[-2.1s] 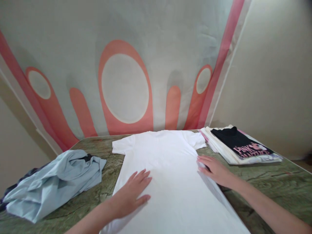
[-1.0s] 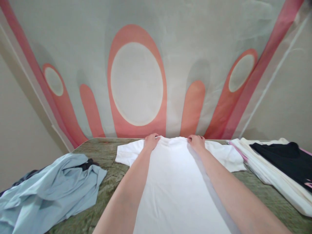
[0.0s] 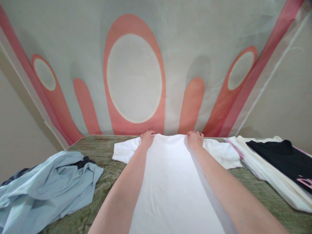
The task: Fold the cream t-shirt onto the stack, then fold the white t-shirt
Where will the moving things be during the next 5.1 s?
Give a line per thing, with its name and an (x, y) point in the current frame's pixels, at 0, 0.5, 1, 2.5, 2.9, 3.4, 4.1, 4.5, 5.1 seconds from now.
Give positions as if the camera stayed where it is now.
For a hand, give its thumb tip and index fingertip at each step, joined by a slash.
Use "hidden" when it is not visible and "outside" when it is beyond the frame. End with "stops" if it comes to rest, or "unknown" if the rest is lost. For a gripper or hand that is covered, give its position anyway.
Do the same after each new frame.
white t-shirt: (172, 175) (172, 176) (172, 177) (174, 177) (178, 178) stops
left hand: (154, 135)/(155, 133) (153, 135)/(155, 135) (153, 135)/(155, 135) (182, 149)/(177, 140) (183, 149)/(177, 140) unknown
right hand: (189, 134)/(188, 136) (190, 135)/(188, 136) (190, 135)/(188, 136) (184, 140)/(182, 135) (200, 147)/(200, 141) (212, 152)/(207, 145) (232, 157)/(234, 153) (232, 155)/(231, 148) (236, 153)/(237, 148)

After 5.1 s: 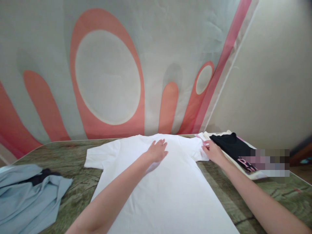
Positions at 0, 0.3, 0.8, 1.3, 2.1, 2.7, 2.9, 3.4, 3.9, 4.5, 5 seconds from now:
white t-shirt: (157, 177) (157, 177) (157, 178) (160, 185) (160, 177) (159, 181) (159, 181) (159, 181) (159, 180) (158, 179) (158, 184)
left hand: (168, 152)/(168, 144) (178, 161)/(177, 151) (177, 159)/(176, 150) (144, 178)/(146, 164) (138, 179)/(142, 169) (137, 217)/(140, 215) (137, 216)/(139, 213) (135, 218)/(136, 209) (135, 211)/(134, 212) (135, 209)/(133, 211) outside
right hand: (203, 147)/(204, 143) (197, 141)/(199, 137) (196, 145)/(193, 139) (190, 183)/(184, 167) (185, 168)/(181, 163) (182, 218)/(175, 217) (180, 217)/(177, 219) (185, 208)/(181, 203) (186, 197)/(188, 200) (186, 194)/(187, 197) (189, 199)/(185, 198)

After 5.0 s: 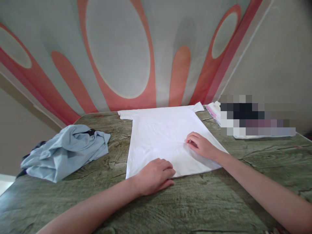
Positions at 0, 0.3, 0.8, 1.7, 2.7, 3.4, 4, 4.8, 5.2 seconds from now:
left hand: (175, 182)/(175, 175) (170, 179)/(173, 176) (169, 169)/(170, 169) (169, 172)/(167, 173) (171, 180)/(174, 177) (168, 173)/(174, 161) (159, 162)/(159, 147) (169, 189)/(176, 167) unknown
right hand: (190, 144)/(187, 144) (185, 156)/(184, 156) (182, 171)/(178, 169) (183, 170)/(185, 171) (185, 149)/(180, 150) (181, 163)/(171, 156) (200, 149)/(197, 137) (190, 181)/(180, 161) (189, 166)/(182, 150)

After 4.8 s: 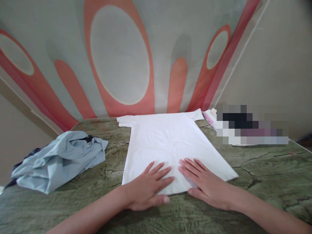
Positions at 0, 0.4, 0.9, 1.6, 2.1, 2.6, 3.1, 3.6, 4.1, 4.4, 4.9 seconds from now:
right hand: (190, 191)/(179, 169) (188, 175)/(181, 157) (178, 164)/(173, 150) (175, 146)/(175, 135) (182, 136)/(183, 128) (163, 151)/(160, 140) (163, 155)/(158, 144) (167, 148)/(165, 137) (182, 152)/(183, 140) (172, 156)/(170, 144) (178, 136)/(178, 129)

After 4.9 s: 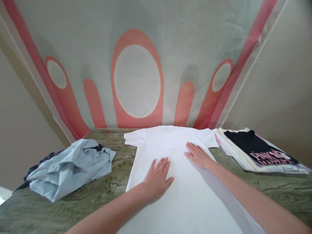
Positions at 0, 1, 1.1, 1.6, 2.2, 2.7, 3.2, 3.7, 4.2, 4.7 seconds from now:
right hand: (185, 153)/(186, 145) (168, 150)/(168, 141) (173, 145)/(173, 138) (171, 151)/(171, 144) (168, 158)/(169, 148) (168, 157)/(169, 148) (171, 153)/(170, 145) (175, 141)/(175, 135) (174, 137)/(173, 132) (171, 138)/(168, 134)

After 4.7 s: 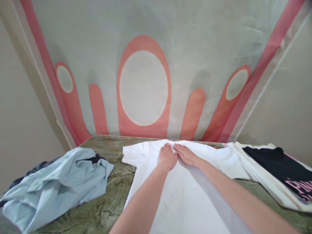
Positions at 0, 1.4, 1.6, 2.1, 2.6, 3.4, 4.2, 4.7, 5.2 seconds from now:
left hand: (177, 152)/(171, 145) (171, 156)/(166, 147) (171, 155)/(165, 146) (171, 154)/(165, 146) (167, 153)/(162, 145) unknown
right hand: (178, 151)/(175, 145) (178, 155)/(179, 146) (185, 153)/(186, 145) (190, 156)/(191, 148) (223, 154)/(225, 146) (227, 153)/(230, 148) (235, 161)/(236, 153) (238, 167)/(234, 153) (237, 166)/(234, 155)

